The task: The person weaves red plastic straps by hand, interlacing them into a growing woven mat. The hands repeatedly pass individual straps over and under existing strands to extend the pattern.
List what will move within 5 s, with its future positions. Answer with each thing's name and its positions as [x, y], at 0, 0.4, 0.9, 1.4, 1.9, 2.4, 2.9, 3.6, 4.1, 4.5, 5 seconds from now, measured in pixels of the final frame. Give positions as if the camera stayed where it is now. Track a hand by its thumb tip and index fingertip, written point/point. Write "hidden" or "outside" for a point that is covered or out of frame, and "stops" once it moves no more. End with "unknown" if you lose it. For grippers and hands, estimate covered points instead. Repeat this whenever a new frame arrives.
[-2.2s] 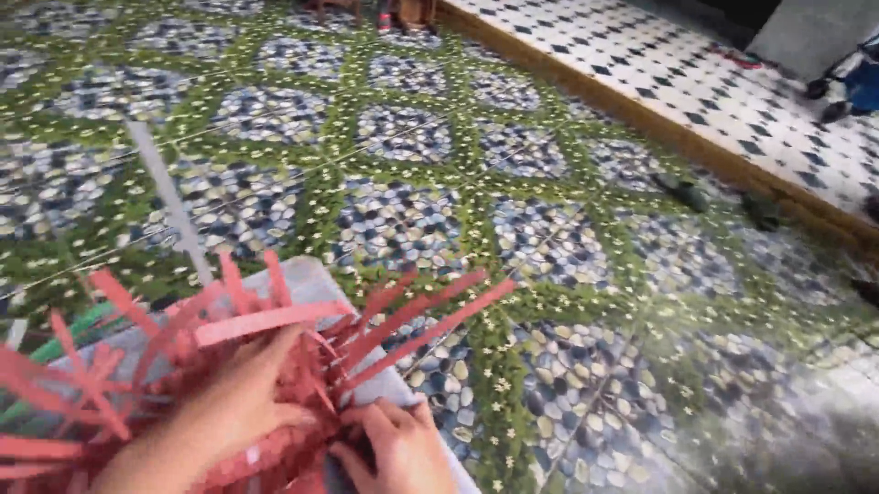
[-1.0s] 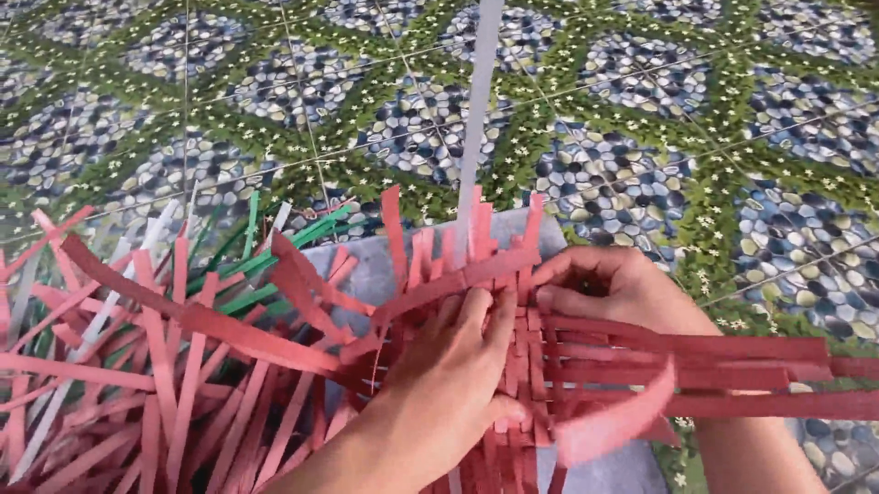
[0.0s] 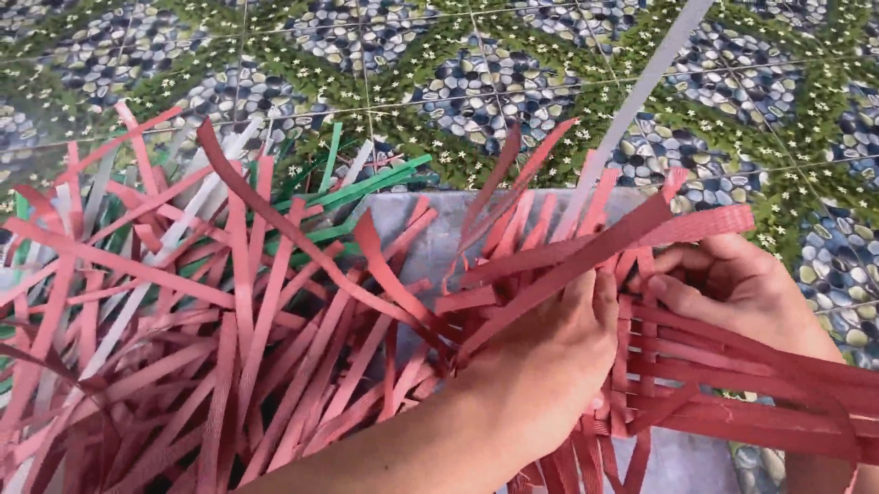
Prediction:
left hand: [543, 354]/[605, 270] [542, 363]/[601, 277] [531, 362]/[598, 290] [537, 376]/[596, 299] [536, 368]/[597, 296] [584, 404]/[600, 289] [569, 392]/[616, 265] [567, 388]/[631, 285] [586, 370]/[643, 259] [574, 385]/[638, 288] [580, 403]/[623, 297]
right hand: [661, 287]/[660, 270] [650, 285]/[634, 270] [653, 282]/[638, 266] [649, 283]/[633, 274] [640, 281]/[623, 286] [639, 280]/[623, 286] [699, 438]/[689, 287] [640, 449]/[640, 281] [628, 451]/[641, 287] [625, 462]/[632, 289] [625, 452]/[644, 278]

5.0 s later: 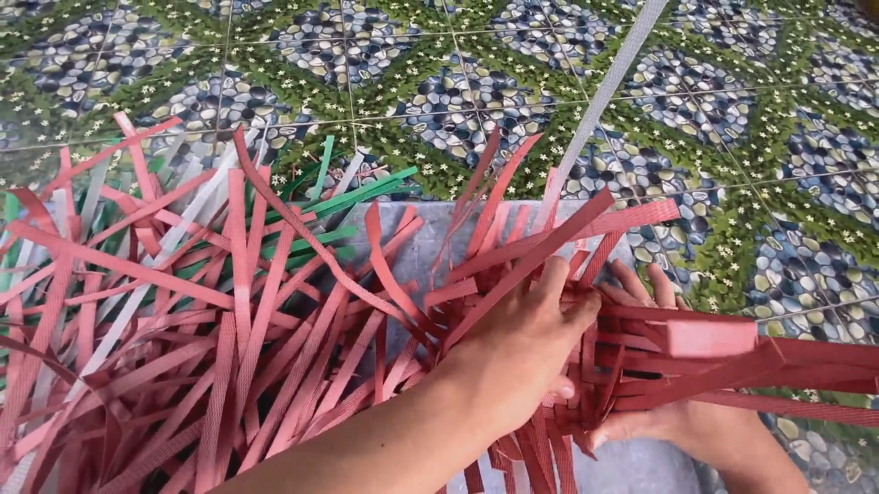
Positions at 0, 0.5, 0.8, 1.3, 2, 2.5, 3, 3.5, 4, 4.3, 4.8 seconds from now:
left hand: [554, 395]/[591, 298] [534, 378]/[601, 289] [518, 361]/[603, 293] [528, 350]/[601, 296] [528, 359]/[601, 294] [522, 350]/[600, 292] [531, 356]/[597, 293] [522, 358]/[596, 292] [540, 376]/[599, 288] [558, 394]/[606, 283] [564, 391]/[596, 285]
right hand: [594, 438]/[609, 281] [603, 444]/[628, 298] [636, 451]/[625, 350] [618, 422]/[616, 343] [596, 438]/[593, 381] [595, 453]/[598, 375] [594, 443]/[602, 372] [584, 435]/[605, 383] [577, 431]/[598, 386] [581, 436]/[629, 288] [587, 441]/[605, 288]

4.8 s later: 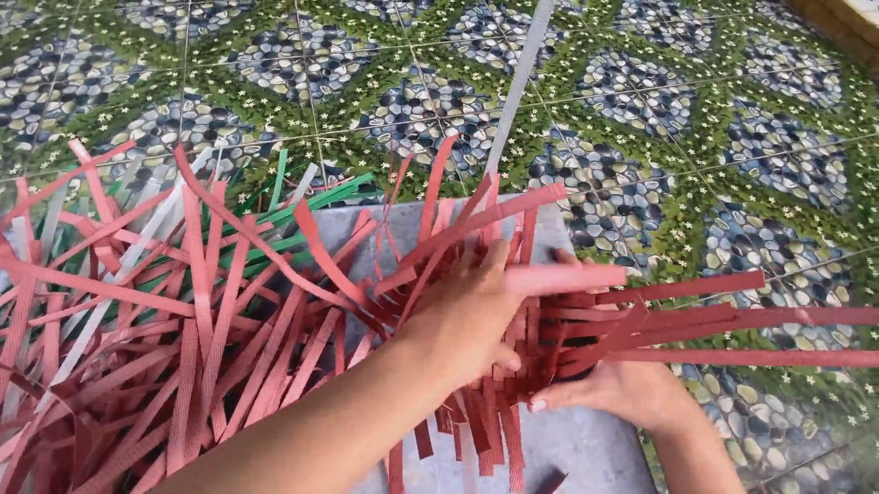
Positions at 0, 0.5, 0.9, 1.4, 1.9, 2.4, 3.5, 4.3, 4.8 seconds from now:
left hand: [514, 366]/[535, 267] [519, 370]/[523, 263] [510, 370]/[534, 270] [506, 371]/[533, 272] [502, 373]/[522, 270] [475, 349]/[516, 265] [515, 357]/[528, 258] [497, 348]/[532, 264] [499, 313]/[516, 261]
right hand: [531, 404]/[540, 269] [539, 402]/[538, 292] [530, 395]/[550, 259] [526, 398]/[569, 300] [526, 401]/[534, 365] [526, 421]/[560, 318] [568, 369]/[562, 331] [563, 371]/[559, 323] [565, 372]/[551, 337]

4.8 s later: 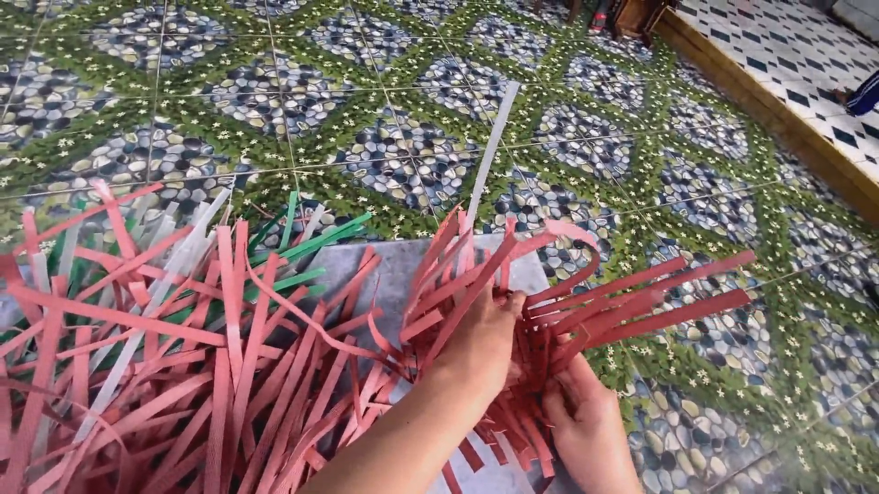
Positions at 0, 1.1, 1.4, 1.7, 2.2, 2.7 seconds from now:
left hand: [498, 338]/[508, 293] [518, 322]/[523, 294] [493, 329]/[523, 297] [500, 359]/[527, 289] [508, 357]/[529, 290] [522, 370]/[520, 299]
right hand: [552, 387]/[539, 358] [544, 386]/[544, 326] [543, 384]/[544, 321] [561, 360]/[543, 325] [555, 383]/[555, 322] [598, 368]/[600, 347]

